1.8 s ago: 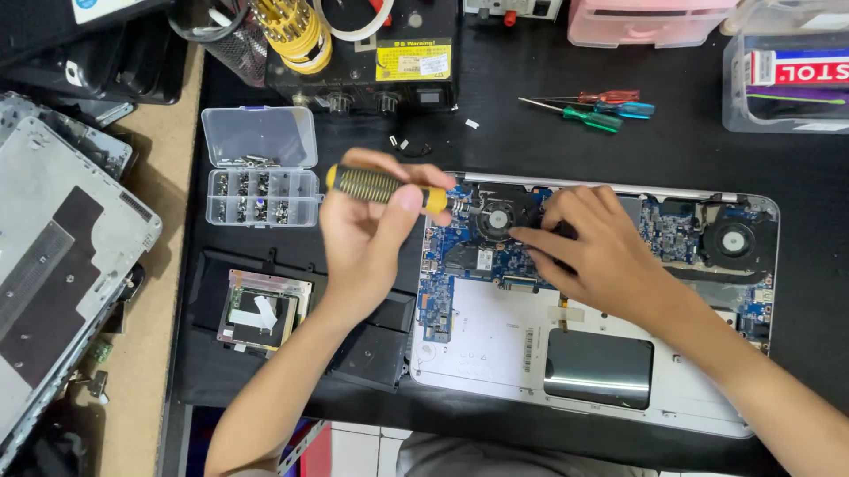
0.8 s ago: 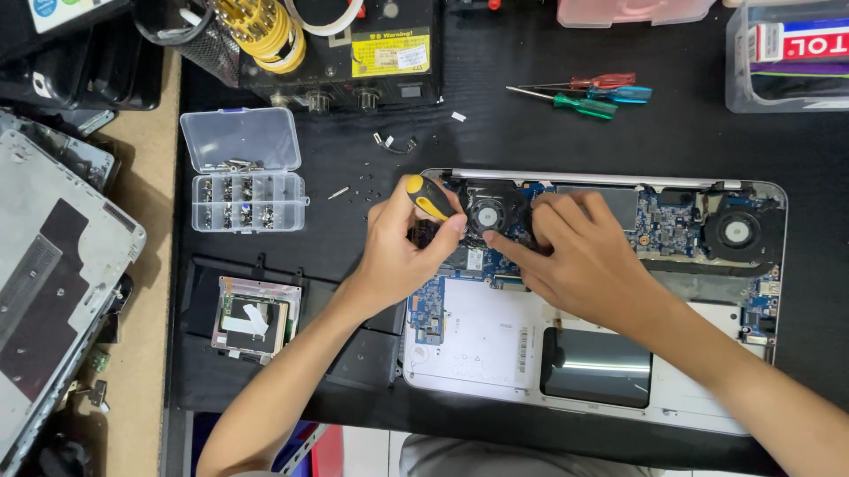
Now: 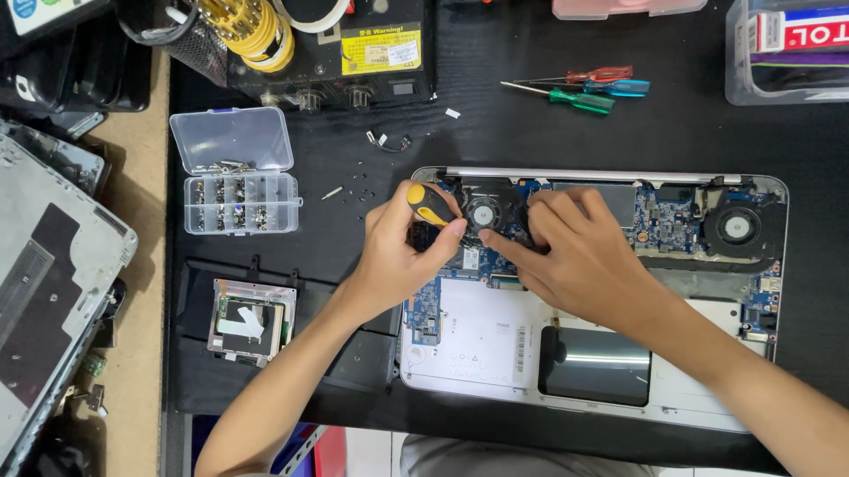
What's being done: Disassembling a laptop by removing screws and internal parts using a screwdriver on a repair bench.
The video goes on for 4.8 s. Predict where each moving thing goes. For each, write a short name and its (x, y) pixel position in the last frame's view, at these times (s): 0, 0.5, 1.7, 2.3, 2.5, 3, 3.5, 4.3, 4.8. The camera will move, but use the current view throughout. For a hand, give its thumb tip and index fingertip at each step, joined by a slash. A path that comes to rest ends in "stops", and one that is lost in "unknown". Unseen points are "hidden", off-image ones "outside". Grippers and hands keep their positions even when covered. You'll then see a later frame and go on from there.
yellow and black screwdriver: (431, 207) (436, 211) (448, 229) (454, 234) (459, 225) (460, 229) (466, 225) (454, 221) (454, 232)
left hand: (461, 221)/(451, 209) (466, 225)/(454, 211) (467, 236)/(480, 220) (471, 237)/(476, 229) (489, 262)/(465, 229) (485, 241)/(456, 234) (488, 241)/(468, 225) (462, 228)/(471, 215) (466, 234)/(471, 233)
right hand: (516, 252)/(483, 235) (515, 254)/(482, 235) (468, 202)/(441, 231) (487, 203)/(445, 230) (452, 226)/(451, 224) (451, 235)/(449, 225) (449, 248)/(449, 215) (460, 211)/(429, 203) (468, 215)/(423, 218)

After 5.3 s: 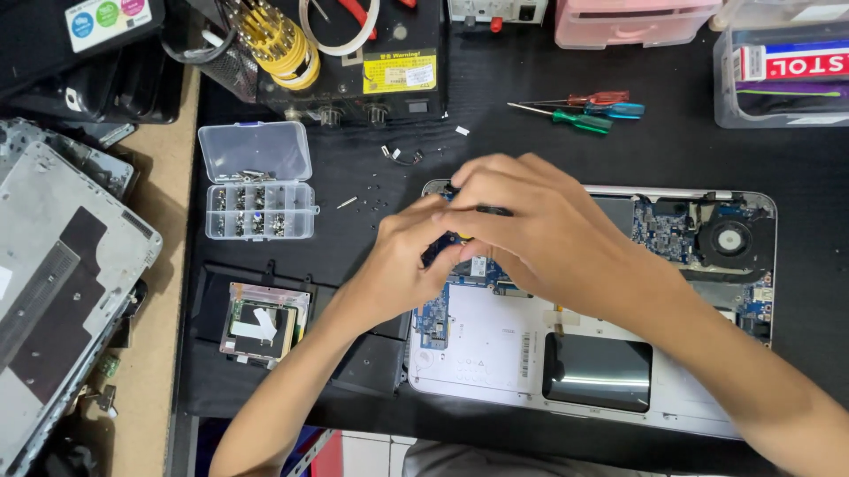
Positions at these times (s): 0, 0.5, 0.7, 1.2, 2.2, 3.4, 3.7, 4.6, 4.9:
left hand: (469, 239)/(474, 228) (476, 242)/(473, 232) (489, 241)/(455, 237) (490, 251)/(478, 229) (475, 239)/(450, 246) (475, 239)/(479, 232) (479, 243)/(455, 242) (468, 236)/(478, 227) (481, 244)/(473, 236)
right hand: (474, 229)/(447, 226) (478, 232)/(438, 222) (483, 216)/(452, 220) (450, 256)/(440, 231) (454, 250)/(449, 230) (473, 230)/(435, 227) (465, 241)/(450, 231) (459, 239)/(435, 225) (468, 235)/(449, 227)

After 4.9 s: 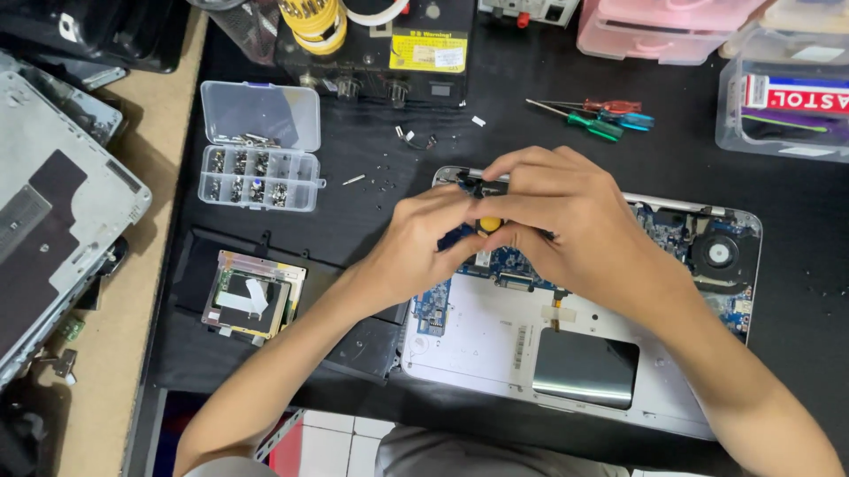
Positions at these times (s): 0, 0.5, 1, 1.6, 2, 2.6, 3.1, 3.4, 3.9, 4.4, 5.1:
yellow and black screwdriver: (490, 224) (396, 140) (455, 234) (457, 245) (462, 252) (462, 269) (469, 286) (464, 287) (463, 281) (461, 272) (471, 279)
left hand: (492, 234)/(487, 225) (416, 158)/(427, 134) (436, 231)/(471, 206) (433, 238)/(481, 216) (431, 243)/(478, 222) (434, 253)/(476, 241) (450, 259)/(482, 250) (435, 264)/(471, 251) (432, 262)/(468, 241) (432, 257)/(466, 234) (448, 257)/(479, 238)
right hand: (486, 223)/(469, 212) (521, 275)/(513, 229) (511, 278)/(509, 236) (530, 254)/(530, 242) (530, 253)/(526, 242) (538, 253)/(532, 246) (539, 252)/(527, 243) (536, 253)/(527, 244) (525, 266)/(511, 248) (535, 258)/(524, 247) (532, 257)/(522, 242)

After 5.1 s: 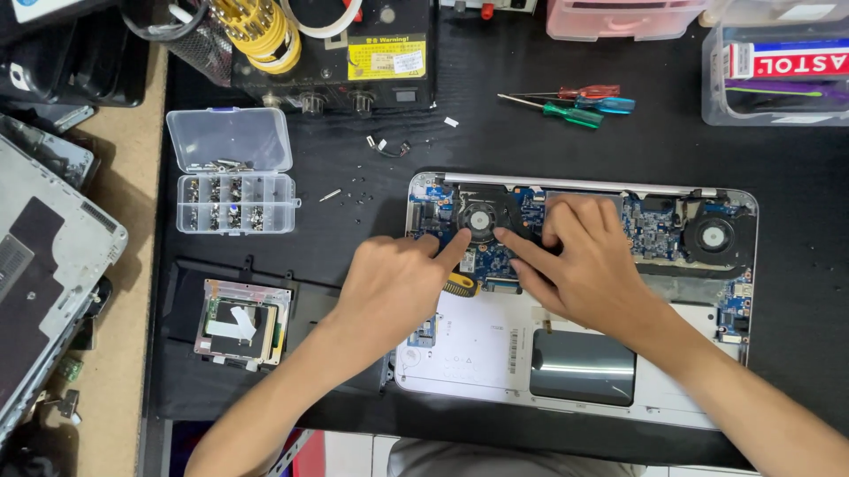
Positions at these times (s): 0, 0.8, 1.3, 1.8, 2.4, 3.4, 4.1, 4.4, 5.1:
yellow and black screwdriver: (456, 284) (421, 263) (228, 252) (313, 198) (328, 342) (343, 361) (277, 340) (334, 368) (310, 379)
left hand: (430, 264)/(461, 241) (408, 259)/(455, 225) (287, 242)/(274, 265) (326, 202)/(320, 213) (340, 365)/(343, 344) (337, 374)/(344, 357) (353, 348)/(335, 333) (429, 371)/(395, 336) (393, 343)/(387, 343)
right hand: (516, 256)/(505, 242) (517, 257)/(509, 228) (516, 243)/(509, 219) (519, 246)/(511, 222) (518, 241)/(511, 219) (516, 244)/(509, 222) (513, 256)/(502, 241) (468, 369)/(438, 350) (514, 299)/(487, 304)

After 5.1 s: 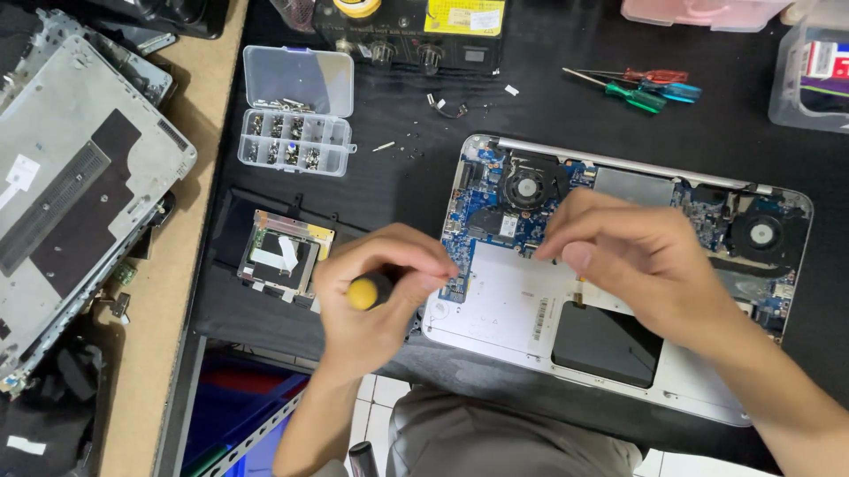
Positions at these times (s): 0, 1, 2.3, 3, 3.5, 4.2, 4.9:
yellow and black screwdriver: (369, 291) (459, 360) (476, 328) (487, 331) (506, 337) (405, 312) (484, 129)
left hand: (449, 272)/(443, 271) (493, 294)/(492, 276) (502, 340)/(476, 323) (512, 336)/(490, 328) (516, 344)/(508, 326) (438, 312)/(406, 293) (501, 152)/(496, 121)
right hand: (566, 251)/(537, 256) (511, 284)/(495, 282) (552, 254)/(533, 253) (549, 256)/(526, 249) (548, 252)/(524, 251) (670, 194)/(612, 177) (565, 259)/(560, 208)

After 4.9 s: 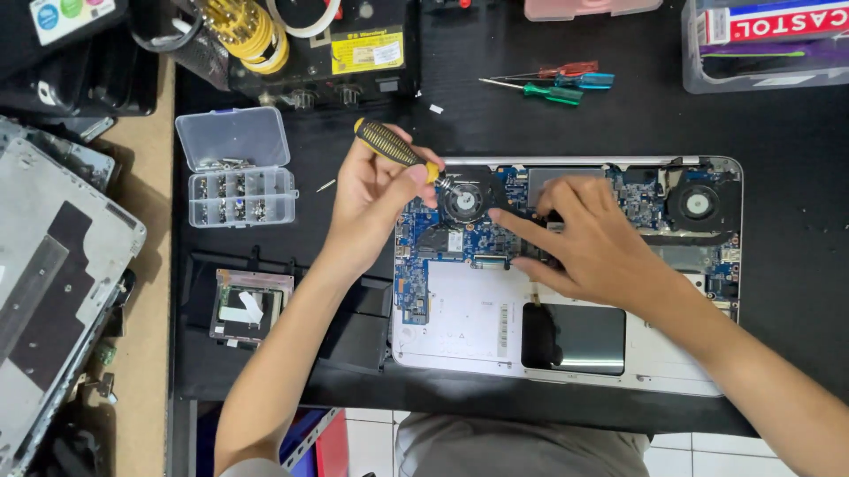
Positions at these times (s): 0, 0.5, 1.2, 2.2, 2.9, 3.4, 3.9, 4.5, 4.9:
yellow and black screwdriver: (402, 155) (406, 175) (437, 200) (459, 214) (451, 218) hidden hidden hidden (439, 230)
left hand: (423, 173)/(412, 145) (429, 186)/(419, 166) (460, 217)/(448, 194) (477, 227)/(470, 211) (469, 227)/(469, 220) (442, 219)/(429, 230) (445, 209)/(431, 221) (457, 220)/(439, 235) (470, 224)/(477, 195)
right hand: (515, 261)/(495, 215) (502, 264)/(486, 215) (501, 268)/(483, 217) (502, 268)/(483, 216) (510, 231)/(501, 202) (421, 201)/(409, 179) (428, 203)/(410, 184) (428, 219)/(396, 187) (458, 212)/(407, 223)

